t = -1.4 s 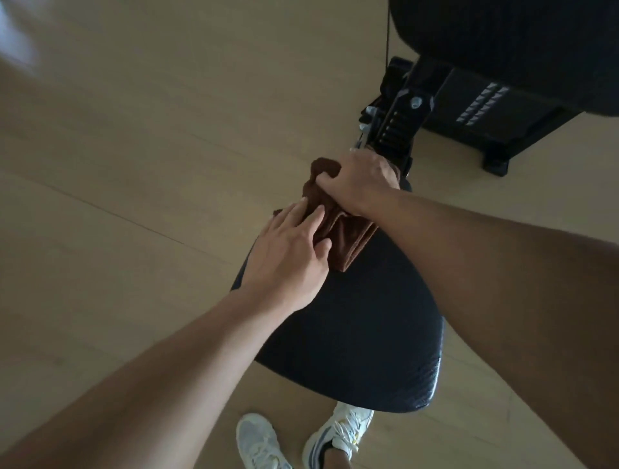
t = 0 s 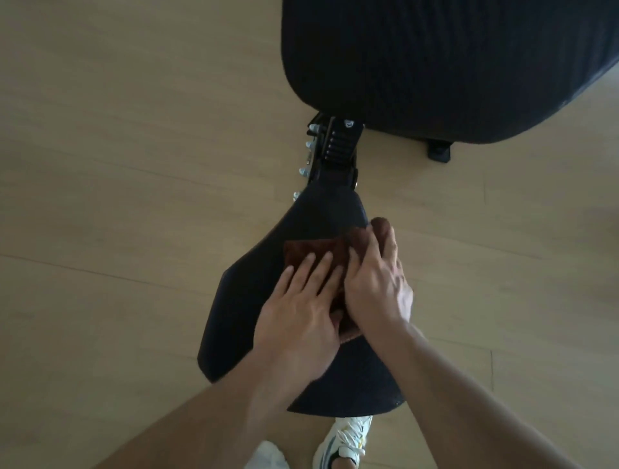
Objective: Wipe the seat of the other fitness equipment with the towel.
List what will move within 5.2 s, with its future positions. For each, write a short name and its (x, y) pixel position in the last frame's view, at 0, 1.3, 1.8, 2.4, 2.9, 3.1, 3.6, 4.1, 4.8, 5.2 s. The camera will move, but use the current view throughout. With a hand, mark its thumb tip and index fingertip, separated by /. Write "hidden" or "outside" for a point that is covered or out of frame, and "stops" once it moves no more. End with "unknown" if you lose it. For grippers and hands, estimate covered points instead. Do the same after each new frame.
brown towel: (337, 261) (350, 202) (327, 241) (319, 208) (236, 280) (231, 309) (374, 348) (351, 248) (381, 325) (365, 384)
left hand: (347, 304)/(344, 255) (361, 244)/(357, 196) (241, 287)/(254, 272) (248, 281)/(240, 247) (130, 289)/(121, 258) (164, 275)/(161, 241) (335, 295)/(321, 255) (333, 295)/(318, 257) (331, 298)/(318, 256) (219, 272)/(227, 254)
right hand: (355, 245)/(369, 224) (363, 188)/(380, 181) (283, 249)/(310, 213) (277, 204)/(296, 195) (180, 296)/(213, 297) (182, 343)/(194, 325) (380, 325)/(410, 297) (369, 214)/(368, 227) (395, 297)/(395, 278) (330, 397)/(330, 364)

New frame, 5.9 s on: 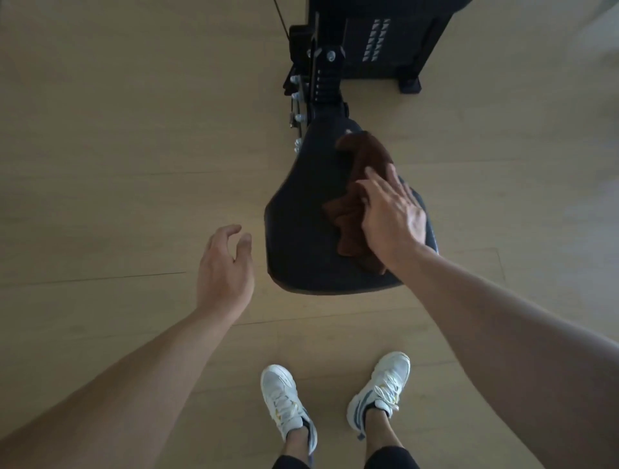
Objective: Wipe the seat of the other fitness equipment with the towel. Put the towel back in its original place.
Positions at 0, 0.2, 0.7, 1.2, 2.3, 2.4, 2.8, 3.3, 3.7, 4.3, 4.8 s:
brown towel: (360, 198) (418, 238) (288, 367) (527, 410) outside outside outside outside outside outside outside
left hand: (244, 234)/(239, 225) (248, 275)/(243, 266) (249, 350)/(272, 363) (504, 389)/(467, 367) outside outside outside outside outside outside outside
right hand: (373, 197)/(359, 180) (436, 224)/(427, 209) (314, 337)/(305, 327) (556, 407)/(539, 330) outside outside outside outside outside outside outside

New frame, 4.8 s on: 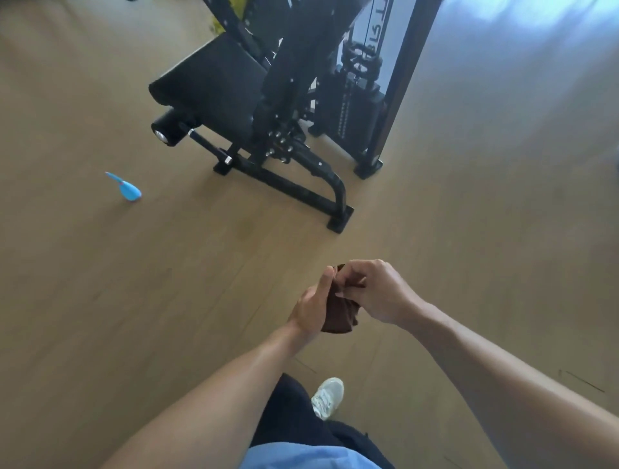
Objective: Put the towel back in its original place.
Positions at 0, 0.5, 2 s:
brown towel: (339, 308) (371, 202) (317, 151)
left hand: (328, 268)/(350, 289) (371, 209)/(380, 197) (306, 164)/(299, 166)
right hand: (340, 293)/(339, 291) (360, 189)/(361, 191) (328, 135)/(326, 128)

